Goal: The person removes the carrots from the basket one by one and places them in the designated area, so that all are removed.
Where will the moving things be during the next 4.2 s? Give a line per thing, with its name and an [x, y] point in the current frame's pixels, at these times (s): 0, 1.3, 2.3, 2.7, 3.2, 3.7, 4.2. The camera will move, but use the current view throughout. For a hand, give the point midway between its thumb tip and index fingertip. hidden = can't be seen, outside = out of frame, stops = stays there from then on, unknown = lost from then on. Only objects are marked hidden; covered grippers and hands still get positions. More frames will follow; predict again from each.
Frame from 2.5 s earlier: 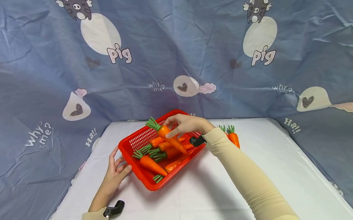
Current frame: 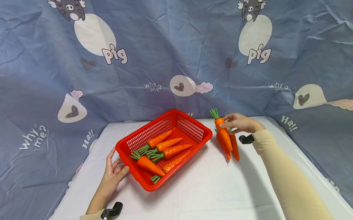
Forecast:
orange toy carrot: [223, 131] [243, 140] [242, 143] stops
right hand: [218, 124] [238, 134] [237, 137] [237, 137] [238, 135] [239, 130] [230, 121]

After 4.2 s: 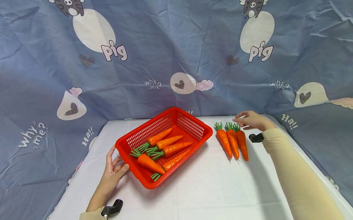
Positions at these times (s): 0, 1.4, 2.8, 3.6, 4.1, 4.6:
right hand: [230, 120] [165, 129] [141, 157] [142, 161] [140, 158] [139, 154]

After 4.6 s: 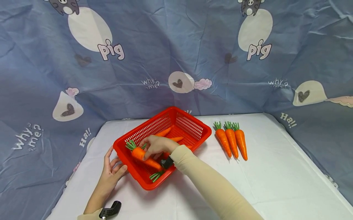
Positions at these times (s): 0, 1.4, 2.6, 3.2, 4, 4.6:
orange toy carrot: [145, 158] [161, 138] [189, 123] [204, 122] [225, 124] [235, 127]
right hand: [138, 154] [154, 135] [183, 119] [198, 116] [220, 119] [231, 123]

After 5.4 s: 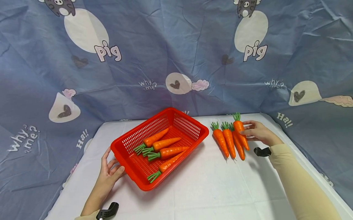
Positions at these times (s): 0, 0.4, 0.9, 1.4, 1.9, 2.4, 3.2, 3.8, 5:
orange toy carrot: [240, 133] [243, 133] [242, 132] [246, 132] [250, 136] [248, 140] stops
right hand: [238, 128] [239, 128] [238, 128] [242, 128] [246, 131] [245, 135] stops

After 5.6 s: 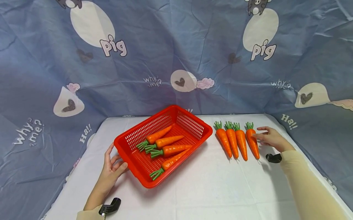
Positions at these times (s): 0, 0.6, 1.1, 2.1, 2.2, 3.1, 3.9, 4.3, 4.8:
right hand: [252, 132] [234, 113] [205, 110] [172, 117] [169, 119] [153, 130] [154, 135] [155, 138] [156, 139]

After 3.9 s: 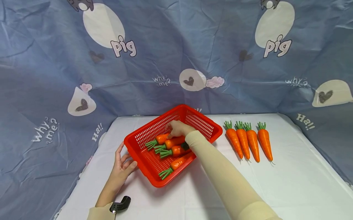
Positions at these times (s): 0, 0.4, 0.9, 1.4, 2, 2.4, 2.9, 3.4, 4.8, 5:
orange toy carrot: [167, 137] [167, 138] [167, 138] [167, 138] [167, 136] [168, 133] [171, 128] [176, 124] [194, 122] [194, 120]
right hand: [163, 135] [164, 137] [165, 138] [164, 139] [164, 136] [164, 133] [167, 128] [172, 125] [190, 123] [190, 122]

